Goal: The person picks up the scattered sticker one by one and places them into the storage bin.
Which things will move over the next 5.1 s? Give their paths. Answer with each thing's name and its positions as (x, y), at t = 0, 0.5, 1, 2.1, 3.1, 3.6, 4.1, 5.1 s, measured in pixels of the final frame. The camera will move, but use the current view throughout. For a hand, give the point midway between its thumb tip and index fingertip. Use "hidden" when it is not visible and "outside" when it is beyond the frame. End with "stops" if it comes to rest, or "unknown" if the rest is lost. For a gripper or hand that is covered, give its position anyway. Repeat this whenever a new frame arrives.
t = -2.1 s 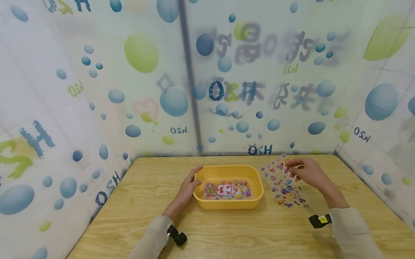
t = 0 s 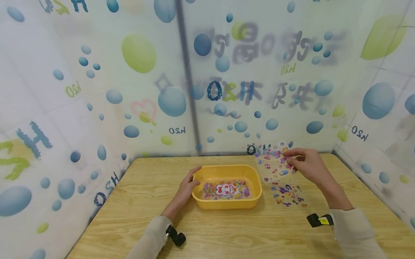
clear sheet of colorful stickers: (274, 162) (274, 162) (272, 164) (267, 170) (264, 172) (264, 171) (264, 172) (263, 175)
right hand: (282, 157) (281, 158) (280, 159) (274, 163) (270, 164) (270, 164) (270, 164) (267, 166)

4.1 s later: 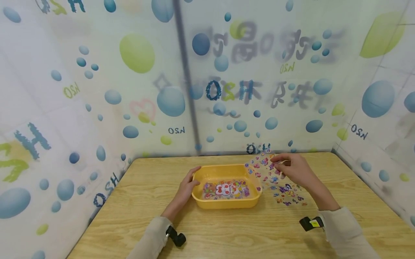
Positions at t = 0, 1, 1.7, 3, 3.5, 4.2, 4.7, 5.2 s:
clear sheet of colorful stickers: (263, 171) (262, 174) (261, 177) (256, 179) stops
right hand: (269, 163) (267, 166) (264, 168) (259, 172) stops

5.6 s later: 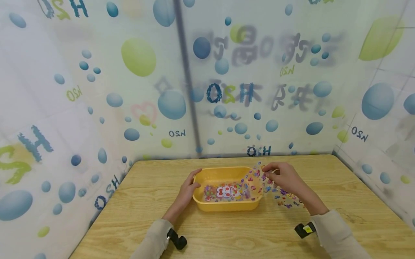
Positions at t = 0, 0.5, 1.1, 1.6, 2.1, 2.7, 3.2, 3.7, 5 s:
right hand: (261, 174) (261, 174) (257, 178) (256, 178) (256, 178) (257, 177) (258, 176) (255, 179) (253, 182)

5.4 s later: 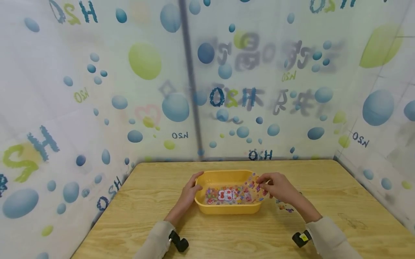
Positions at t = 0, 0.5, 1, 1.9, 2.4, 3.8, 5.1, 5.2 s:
clear sheet of colorful stickers: (252, 190) (254, 187) (257, 184) (254, 189) (258, 185) (264, 181) (257, 187) (257, 187)
right hand: (255, 185) (258, 181) (262, 178) (257, 183) (261, 179) (269, 174) (262, 182) (263, 182)

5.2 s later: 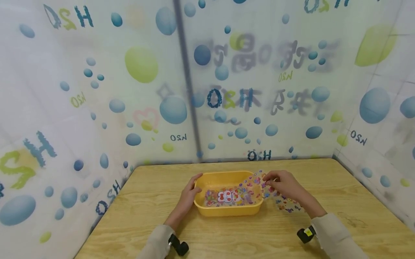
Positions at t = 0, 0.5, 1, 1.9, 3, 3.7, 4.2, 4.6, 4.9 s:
clear sheet of colorful stickers: (256, 187) (255, 188) (251, 188) (254, 186) (249, 185) (235, 187) (227, 191) (224, 193) (222, 196)
right hand: (262, 182) (260, 183) (259, 184) (260, 181) (254, 179) (237, 180) (231, 184) (233, 189) (233, 193)

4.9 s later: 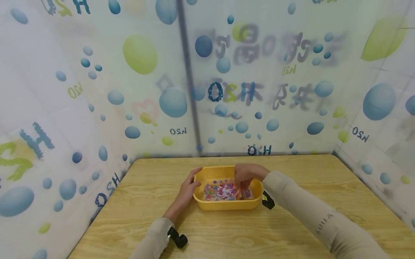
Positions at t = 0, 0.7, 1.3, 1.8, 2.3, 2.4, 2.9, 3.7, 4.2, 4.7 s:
clear sheet of colorful stickers: (286, 198) (286, 198) (286, 198) (286, 198) (286, 198) (286, 198) (286, 198) (289, 194) (284, 183) (289, 190)
right hand: (232, 188) (232, 188) (232, 177) (251, 171) (272, 172) (274, 172) (286, 178) (290, 187) (291, 189) (293, 181)

